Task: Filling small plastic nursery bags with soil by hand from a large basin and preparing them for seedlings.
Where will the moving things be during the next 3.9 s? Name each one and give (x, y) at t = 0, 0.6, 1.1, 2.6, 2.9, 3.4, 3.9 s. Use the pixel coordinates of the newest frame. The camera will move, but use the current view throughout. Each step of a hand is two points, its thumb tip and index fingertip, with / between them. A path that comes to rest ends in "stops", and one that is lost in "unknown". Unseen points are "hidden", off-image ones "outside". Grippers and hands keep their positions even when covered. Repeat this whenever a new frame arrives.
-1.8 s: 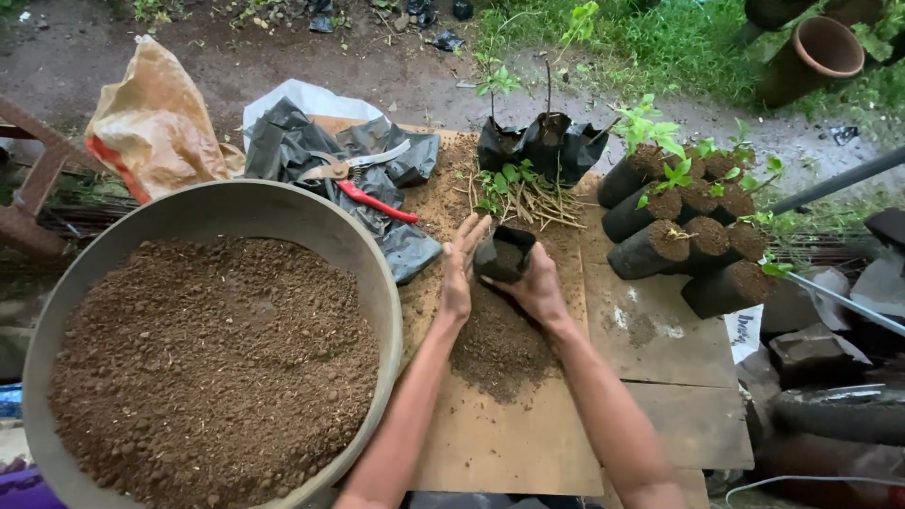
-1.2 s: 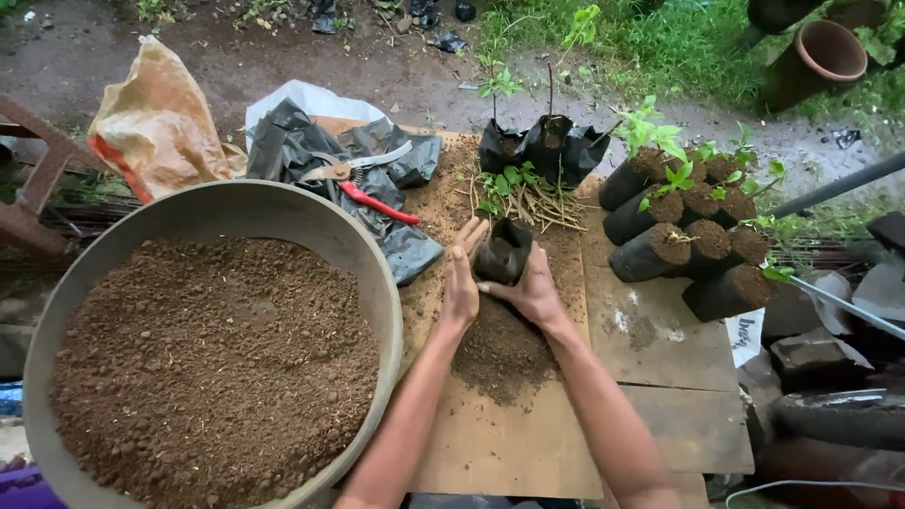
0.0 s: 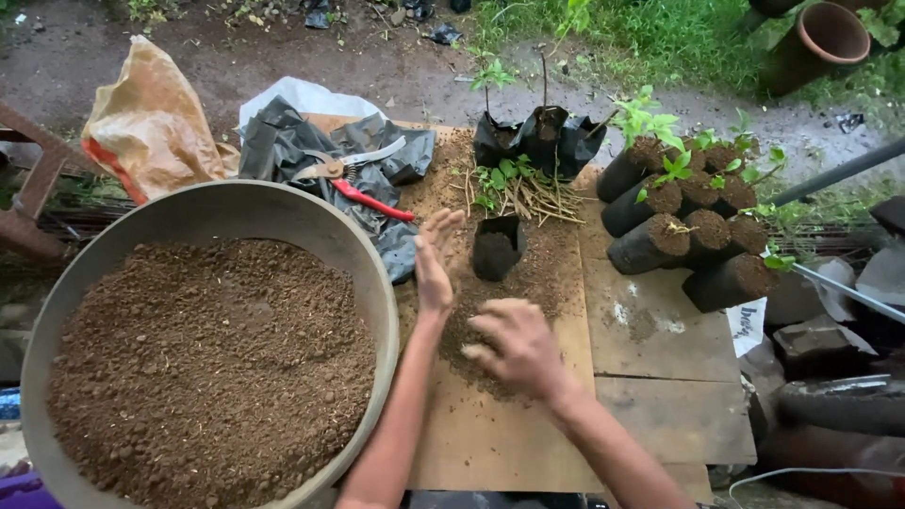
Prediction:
left hand: (411, 236)/(449, 208) (414, 230)/(458, 215) (452, 238)/(478, 220) (421, 238)/(457, 208) (405, 239)/(454, 217) (429, 234)/(473, 220) (456, 239)/(483, 217)
right hand: (463, 352)/(470, 322) (440, 341)/(460, 338) (563, 208)/(547, 220) (511, 285)/(539, 246) (474, 401)/(465, 346) (476, 333)/(479, 327) (563, 182)/(548, 189)

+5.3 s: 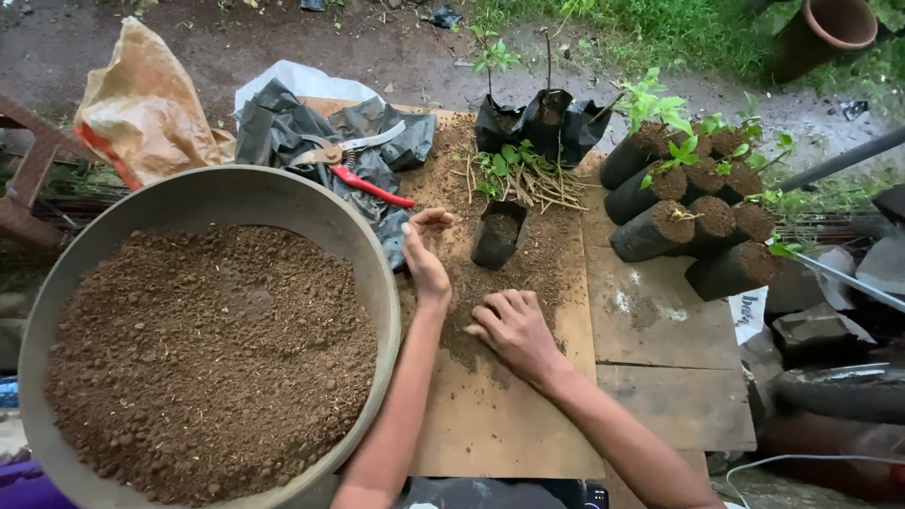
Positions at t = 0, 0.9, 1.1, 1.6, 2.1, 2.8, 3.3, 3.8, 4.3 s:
left hand: (402, 222)/(444, 211) (455, 223)/(486, 207) (442, 220)/(483, 204) (457, 226)/(493, 205) (457, 225)/(490, 204) (426, 224)/(459, 195) (428, 226)/(470, 208) (447, 227)/(482, 207) (419, 223)/(466, 198)
right hand: (466, 333)/(475, 315) (466, 324)/(477, 311) (471, 308)/(477, 305) (550, 164)/(532, 177) (556, 198)/(501, 191) (491, 279)/(516, 204) (456, 271)/(484, 207) (443, 269)/(485, 223) (492, 337)/(498, 292)

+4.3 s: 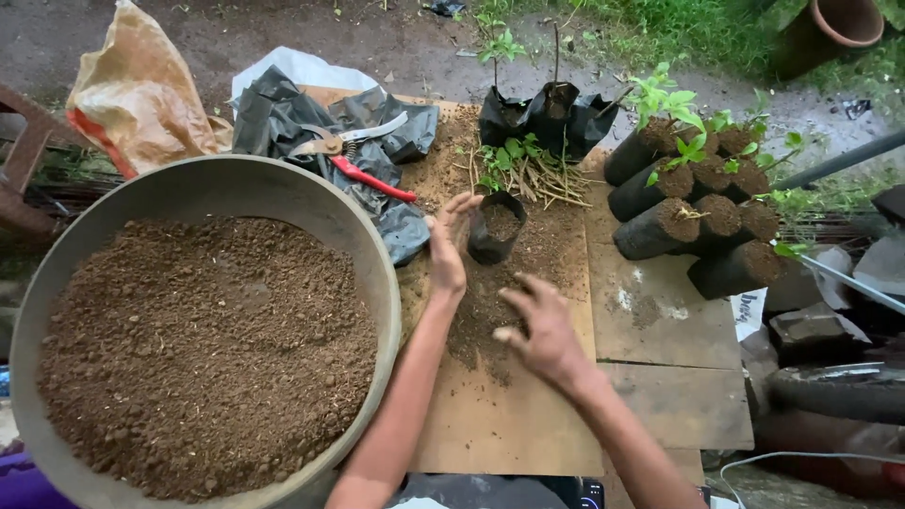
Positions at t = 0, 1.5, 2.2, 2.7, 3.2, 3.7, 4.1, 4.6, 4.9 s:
left hand: (421, 217)/(470, 192) (471, 334)/(510, 317) (411, 346)/(456, 320) (433, 218)/(465, 200) (458, 211)/(496, 200) (466, 207)/(499, 194) (455, 214)/(502, 206) (453, 222)/(493, 202) (451, 221)/(491, 199)
right hand: (493, 332)/(500, 288) (439, 313)/(446, 307) (472, 318)/(471, 305) (463, 335)/(472, 311) (524, 259)/(510, 280) (545, 159)/(528, 182) (528, 217)/(503, 224) (545, 240)/(534, 208) (564, 195)/(566, 185)

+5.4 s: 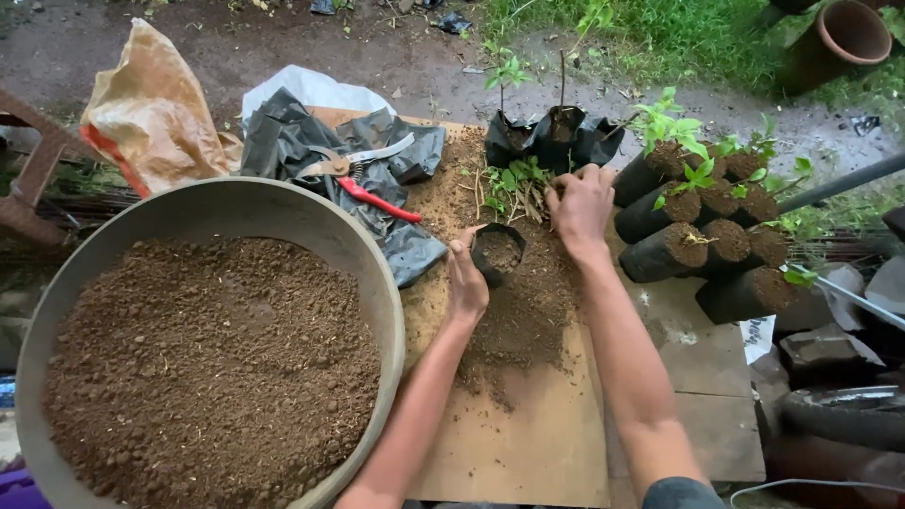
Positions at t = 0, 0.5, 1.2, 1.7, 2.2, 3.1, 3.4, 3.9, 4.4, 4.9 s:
small leafy plant cutting: hidden (547, 191) (558, 179) (570, 174) (549, 196) (522, 209) (518, 212) (511, 228) (509, 232) (506, 238)
left hand: (445, 243)/(490, 224) (443, 245)/(487, 227) (447, 245)/(479, 228) (451, 242)/(493, 226) (484, 259)/(488, 223) (506, 238)/(502, 240) (484, 251)/(485, 228) (452, 248)/(493, 224) stops
right hand: (549, 193)/(555, 188) (559, 205)/(563, 193) (573, 189)/(576, 188) (567, 198)/(575, 194) (549, 223)/(538, 219) (522, 210)/(529, 201) (520, 207)/(528, 205) (511, 229)/(520, 228) (511, 230)/(517, 230) (507, 233)/(514, 235)

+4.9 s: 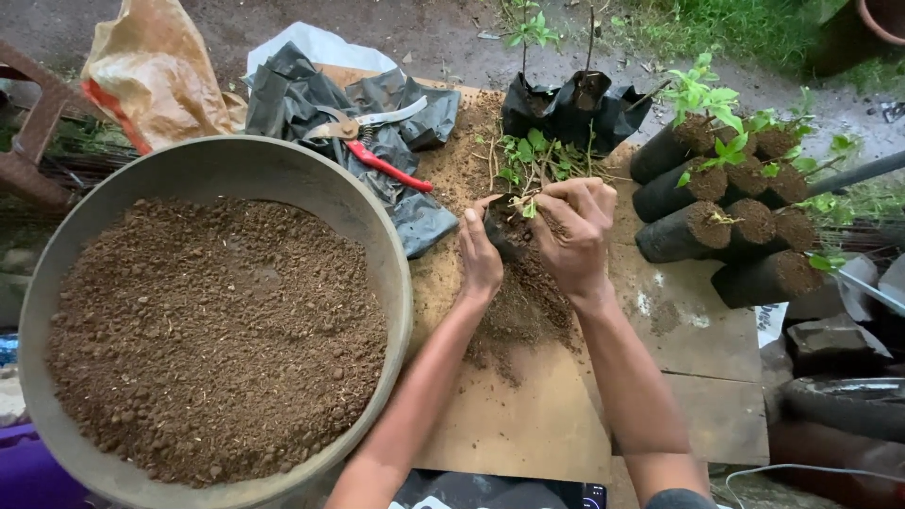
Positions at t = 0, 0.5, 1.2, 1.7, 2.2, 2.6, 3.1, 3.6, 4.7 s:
left hand: (463, 214)/(505, 194) (466, 215)/(508, 194) (440, 204)/(489, 190) (461, 209)/(509, 195) (455, 210)/(505, 189) (462, 206)/(508, 188) (453, 199)/(508, 193) (546, 248)/(504, 175) (526, 259)/(505, 189)
right hand: (526, 201)/(534, 204) (524, 204)/(524, 205) (495, 333)/(501, 293) (548, 258)/(536, 269) (602, 186)/(582, 168) (633, 220)/(605, 156) (518, 290)/(522, 266) (534, 247)/(524, 235) (499, 325)/(504, 288)

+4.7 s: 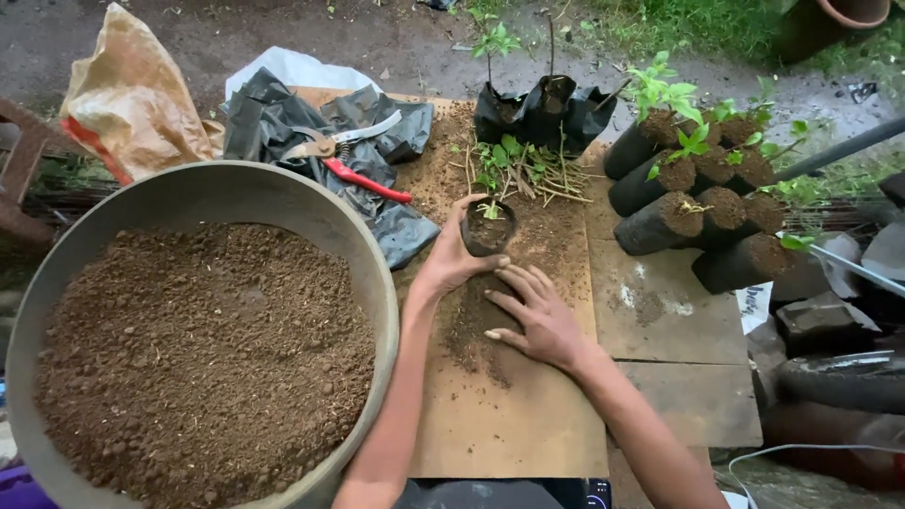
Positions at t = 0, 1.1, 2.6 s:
left hand: (508, 264)/(482, 197) (429, 209)/(483, 200) (420, 211)/(469, 203)
right hand: (486, 331)/(488, 294) (573, 163)/(529, 165) (502, 311)/(501, 299)

